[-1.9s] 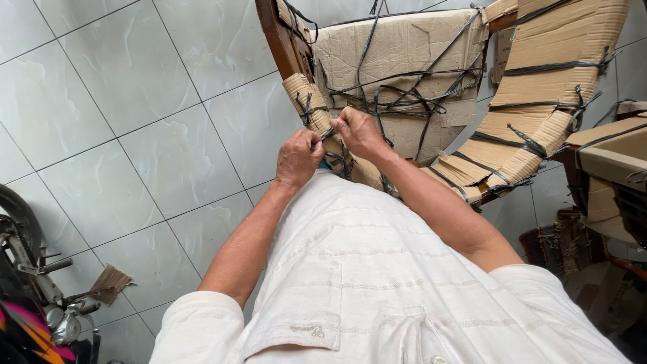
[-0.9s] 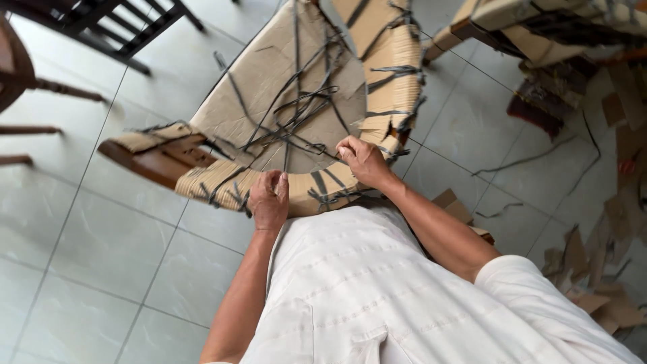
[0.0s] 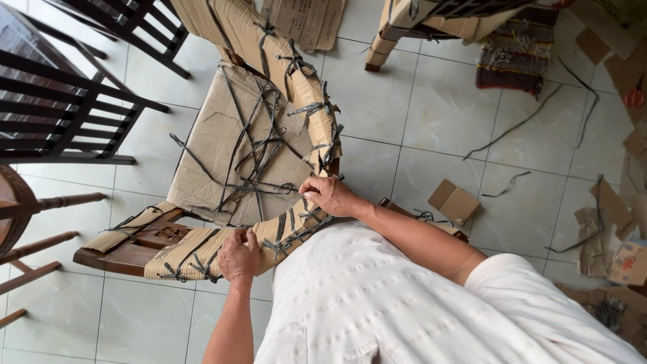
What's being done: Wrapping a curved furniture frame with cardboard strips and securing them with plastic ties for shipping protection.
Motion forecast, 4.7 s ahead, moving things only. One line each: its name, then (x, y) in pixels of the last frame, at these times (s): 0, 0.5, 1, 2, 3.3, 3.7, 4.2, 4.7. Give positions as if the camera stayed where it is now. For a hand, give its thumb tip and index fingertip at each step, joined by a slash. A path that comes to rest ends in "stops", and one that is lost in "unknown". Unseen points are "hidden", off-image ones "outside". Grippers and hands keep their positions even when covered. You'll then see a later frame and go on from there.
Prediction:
cardboard-wrapped curved wooden armchair: (248, 162) (253, 157) (251, 161) (247, 158) (242, 154) (241, 152) (239, 119) (239, 119)
left hand: (250, 231)/(247, 237) (247, 233)/(244, 239) (254, 232)/(248, 233) (257, 242)/(255, 244) (253, 236)/(251, 238) (249, 237)/(248, 234) (313, 149)/(305, 143) (448, 46)/(455, 39)
right hand: (305, 195)/(302, 195) (307, 182)/(303, 180) (306, 182)/(305, 178) (303, 177)/(303, 171) (312, 178)/(310, 179) (325, 174)/(317, 175) (464, 126)/(455, 127) (456, 224)/(455, 224)

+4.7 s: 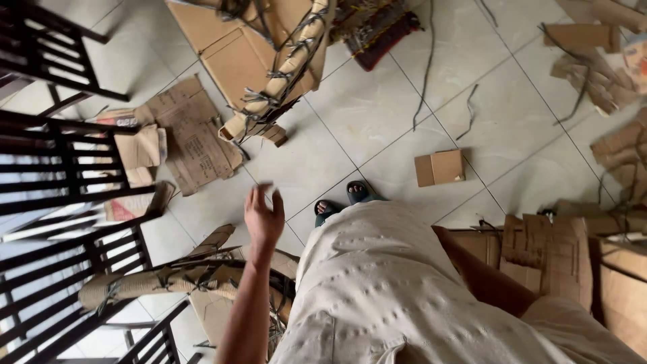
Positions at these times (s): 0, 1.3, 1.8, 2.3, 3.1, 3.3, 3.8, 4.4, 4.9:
small folded brown cardboard piece: (439, 168) (439, 168) (433, 171) (428, 190) (369, 85) (309, 124) (258, 236) (248, 306) outside
right hand: (435, 237)/(435, 236) (441, 169)/(440, 171) (447, 165)/(445, 166) (451, 189)/(454, 191) (389, 110)/(393, 112) (334, 144)/(340, 146) (292, 211)/(292, 215) (269, 262)/(266, 267) (261, 336)/(262, 335)

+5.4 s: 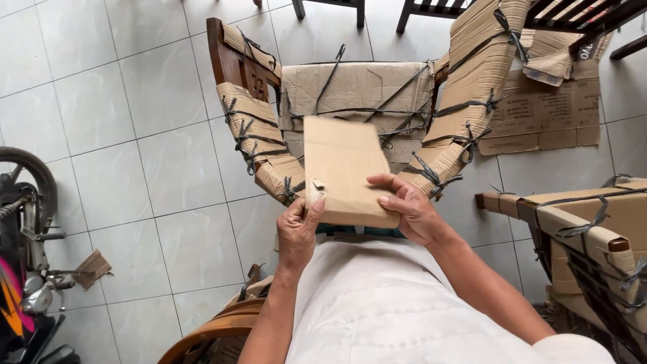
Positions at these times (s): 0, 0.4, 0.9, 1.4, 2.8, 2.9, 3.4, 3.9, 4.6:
small folded brown cardboard piece: (346, 172) (310, 176) (246, 155) (217, 125) (239, 59) (240, 58) (239, 63) (241, 66) (246, 62)
black plastic tie string: (323, 91) (323, 91) (323, 91) (323, 91) (323, 91) (323, 91) (323, 91) (324, 93) (344, 55)
left hand: (319, 199)/(320, 215) (265, 179)/(268, 178) (204, 164)/(207, 160) (167, 123)/(172, 116) (229, 49)/(204, 9) (230, 48)/(208, 13) (229, 38)/(212, 20) (226, 36)/(210, 8) (227, 33)/(208, 5)
right hand: (383, 196)/(376, 178) (338, 186)/(336, 167) (257, 193)/(266, 168) (223, 154)/(240, 137) (214, 82)/(231, 76) (215, 79)/(230, 72) (223, 56)/(233, 59) (315, 98)/(323, 101) (352, 52)/(346, 48)

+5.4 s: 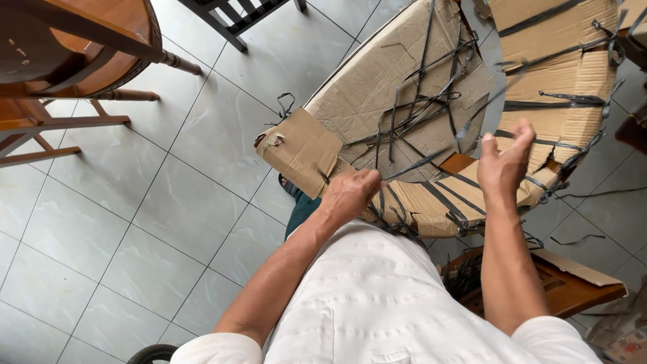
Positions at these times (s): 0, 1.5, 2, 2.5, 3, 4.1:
black plastic tie string: (435, 155) hidden (315, 148) (315, 158) (307, 150) (294, 157)
left hand: (383, 185)/(374, 188) (285, 176)/(285, 167) (313, 152)/(325, 152) (305, 161)/(309, 160) (244, 176)/(254, 173) (295, 160)/(303, 154)
right hand: (489, 137)/(515, 120) (313, 152)/(308, 156) (322, 151)/(324, 156) (324, 152)/(329, 157) (322, 144)/(327, 156) (289, 167)/(296, 173)

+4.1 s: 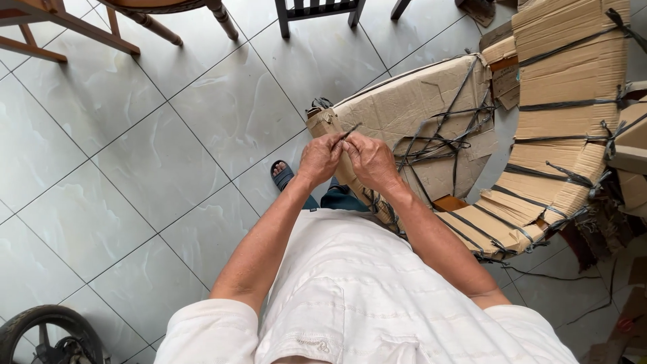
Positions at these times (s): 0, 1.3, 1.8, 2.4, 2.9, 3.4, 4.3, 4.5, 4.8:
black plastic tie string: (345, 136) (348, 146) (333, 143) (335, 146) (334, 145) (333, 151) (337, 151) stops
left hand: (344, 139)/(350, 137) (338, 140)/(335, 152) (334, 134)/(336, 151) (332, 132)/(331, 147) (328, 128)/(332, 143) (323, 129)/(326, 132) (337, 152)/(340, 166) (334, 154)/(337, 166) (332, 152)/(339, 153)
right hand: (345, 141)/(346, 150) (365, 142)/(365, 148) (339, 148)/(336, 141) (335, 148)/(336, 146) (337, 145)/(336, 143) (340, 157)/(340, 159) (341, 148)/(343, 152) stops

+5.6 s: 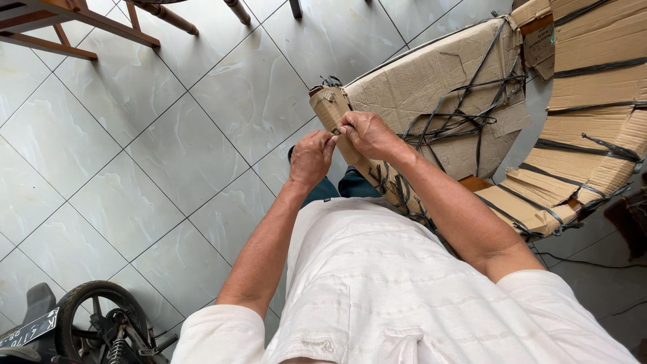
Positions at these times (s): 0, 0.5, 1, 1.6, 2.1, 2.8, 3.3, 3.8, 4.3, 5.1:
black plastic tie string: (338, 130) (343, 133) (340, 132) (350, 128) (358, 129) (342, 131) (335, 128) (335, 126) stops
left hand: (335, 136)/(334, 141) (326, 139)/(322, 151) (326, 139)/(324, 152) (325, 136)/(322, 150) (344, 128)/(344, 131) (346, 132)/(349, 132) (332, 122)/(337, 127) (331, 119)/(332, 125) (326, 119)/(327, 116) (334, 138)/(324, 115)
right hand: (342, 127)/(344, 133) (361, 117)/(369, 124) (350, 119)/(358, 132) (375, 109)/(380, 123) (376, 119)/(378, 134) (343, 121)/(336, 120) (339, 130)/(338, 128) stops

